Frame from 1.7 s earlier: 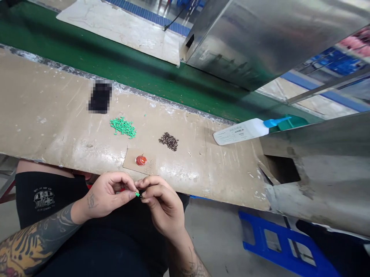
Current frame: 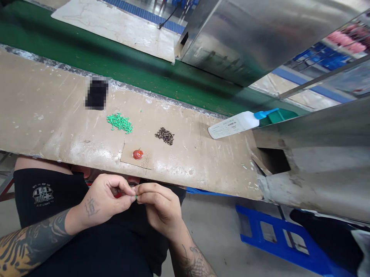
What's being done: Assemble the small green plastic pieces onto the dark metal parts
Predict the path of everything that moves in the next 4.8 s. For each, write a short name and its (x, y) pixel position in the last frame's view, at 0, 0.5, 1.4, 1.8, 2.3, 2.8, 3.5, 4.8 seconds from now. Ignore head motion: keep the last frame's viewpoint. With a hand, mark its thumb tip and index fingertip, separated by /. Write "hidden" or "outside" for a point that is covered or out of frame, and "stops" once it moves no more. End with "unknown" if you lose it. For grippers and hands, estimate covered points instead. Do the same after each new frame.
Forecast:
small green plastic piece: (136, 198) (168, 184) (219, 161) stops
small dark metal part: hidden hidden (160, 157) (144, 176) (138, 178) (137, 181) (143, 156) (146, 162)
left hand: (136, 197)/(135, 198) (109, 161)/(108, 159) (136, 173)/(139, 176) (138, 176)/(142, 180) (133, 179)/(137, 183) (133, 179)/(136, 185) (113, 131)/(113, 133) (113, 154)/(111, 153)
right hand: (146, 196)/(136, 204) (190, 163)/(189, 162) (165, 156)/(160, 155) (145, 178)/(148, 173) (140, 181)/(138, 178) (141, 180)/(136, 184) (149, 155)/(143, 156) (151, 160)/(147, 163)

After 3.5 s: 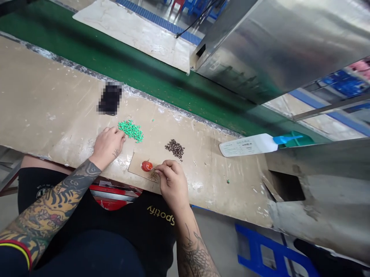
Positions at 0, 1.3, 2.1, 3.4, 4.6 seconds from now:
small green plastic piece: hidden (127, 166) (138, 194) hidden (232, 177)
small dark metal part: (154, 170) (155, 175) (147, 206) hidden hidden
left hand: (123, 139)/(123, 141) (125, 167)/(123, 166) (146, 206)/(143, 207) (127, 182)/(126, 173) (157, 196)/(158, 199)
right hand: (160, 169)/(154, 170) (160, 174)/(156, 177) (151, 202)/(147, 210) (192, 182)/(189, 182) (163, 197)/(162, 199)

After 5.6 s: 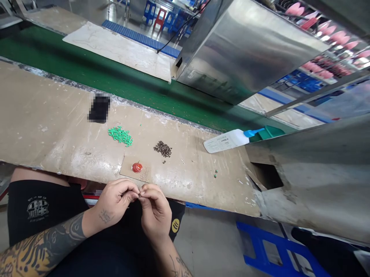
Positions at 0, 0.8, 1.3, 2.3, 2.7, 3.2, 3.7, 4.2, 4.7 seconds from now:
small green plastic piece: hidden hidden hidden (115, 152) (119, 158) (123, 172) (135, 191) (136, 196) (135, 197)
small dark metal part: (139, 195) (147, 184) (148, 171) (140, 170) (144, 170) (149, 172) (137, 190) (137, 196) hidden
left hand: (138, 190)/(138, 197) (132, 175)/(133, 178) (120, 142)/(118, 144) (115, 152)/(115, 152) (117, 158)/(117, 157) (121, 171)/(121, 171) (134, 191)/(134, 191) (136, 195)/(135, 197) (134, 193)/(134, 202)
right hand: (142, 196)/(139, 196) (151, 191)/(147, 189) (152, 175)/(148, 175) (145, 169)/(140, 169) (148, 169)/(143, 168) (151, 173)/(148, 174) (142, 190)/(137, 192) (141, 195)/(136, 197) (140, 196)/(135, 201)

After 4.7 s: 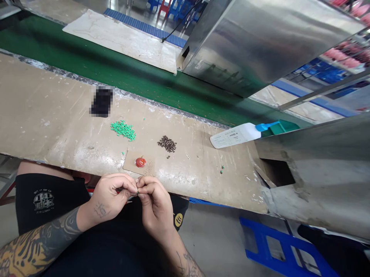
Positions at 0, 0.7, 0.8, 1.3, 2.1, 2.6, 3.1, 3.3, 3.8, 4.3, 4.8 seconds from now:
small green plastic piece: (138, 192) (200, 177) (208, 175) stops
small dark metal part: hidden hidden hidden hidden (143, 190) (142, 191) (140, 191) (141, 192) (148, 181) (147, 168) (143, 164)
left hand: (136, 187)/(137, 197) (122, 152)/(122, 151) (122, 152)/(123, 152) (120, 153)/(122, 154) (138, 190)/(143, 194) (138, 189)/(138, 194) (137, 188)/(138, 193) (138, 189)/(138, 194) (123, 154)/(122, 153) (121, 152)/(123, 153) (122, 161)/(123, 160)
right hand: (143, 191)/(138, 196) (194, 168)/(192, 164) (182, 164)/(179, 160) (173, 163)/(170, 162) (144, 193)/(144, 188) (144, 194)/(141, 192) (144, 193)/(139, 196) (144, 193)/(140, 197) (151, 182)/(149, 186) (152, 169)/(148, 172) (147, 164)/(142, 166)

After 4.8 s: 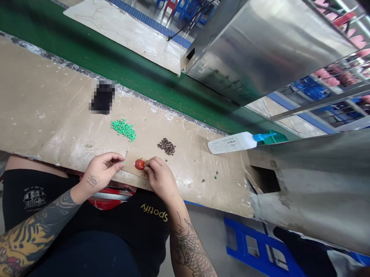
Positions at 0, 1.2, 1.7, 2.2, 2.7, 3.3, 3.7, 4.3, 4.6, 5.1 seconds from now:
small green plastic piece: (124, 161) (136, 189) (137, 194) (139, 195) (195, 177) stops
small dark metal part: (144, 166) (142, 192) (141, 196) hidden hidden hidden hidden hidden hidden hidden
small dark metal part: (166, 160) (166, 160) (166, 160) (166, 160) (167, 158) (148, 183) (140, 189) (139, 195) (139, 192) (148, 183)
left hand: (123, 163)/(125, 162) (137, 192)/(137, 192) (138, 194)/(139, 198) (139, 193)/(144, 196) (132, 178)/(135, 177) (144, 185)/(146, 184) (143, 187)/(141, 192) (140, 192)/(135, 199) (141, 189)/(136, 196) (136, 168)/(134, 172)
right hand: (148, 167)/(143, 169) (143, 194)/(142, 197) (143, 196)/(141, 201) (147, 196)/(146, 199) (174, 164)/(169, 160) (154, 182)/(152, 183) (143, 190)/(139, 192) (138, 195)/(140, 201) (141, 193)/(139, 195) (151, 185)/(148, 188)

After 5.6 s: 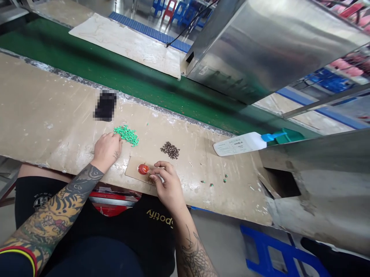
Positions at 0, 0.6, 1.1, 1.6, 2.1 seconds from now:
small green plastic piece: hidden (119, 154) (127, 171) (132, 180) (140, 198)
small dark metal part: (149, 174) (147, 172) (148, 175) (147, 182) (146, 204)
left hand: (122, 142)/(120, 144) (118, 154)/(119, 155) (128, 171)/(128, 170) (133, 178)/(132, 182) (144, 195)/(141, 205)
right hand: (155, 174)/(150, 175) (151, 171)/(147, 173) (151, 175)/(149, 177) (152, 180)/(149, 182) (148, 203)/(146, 209)

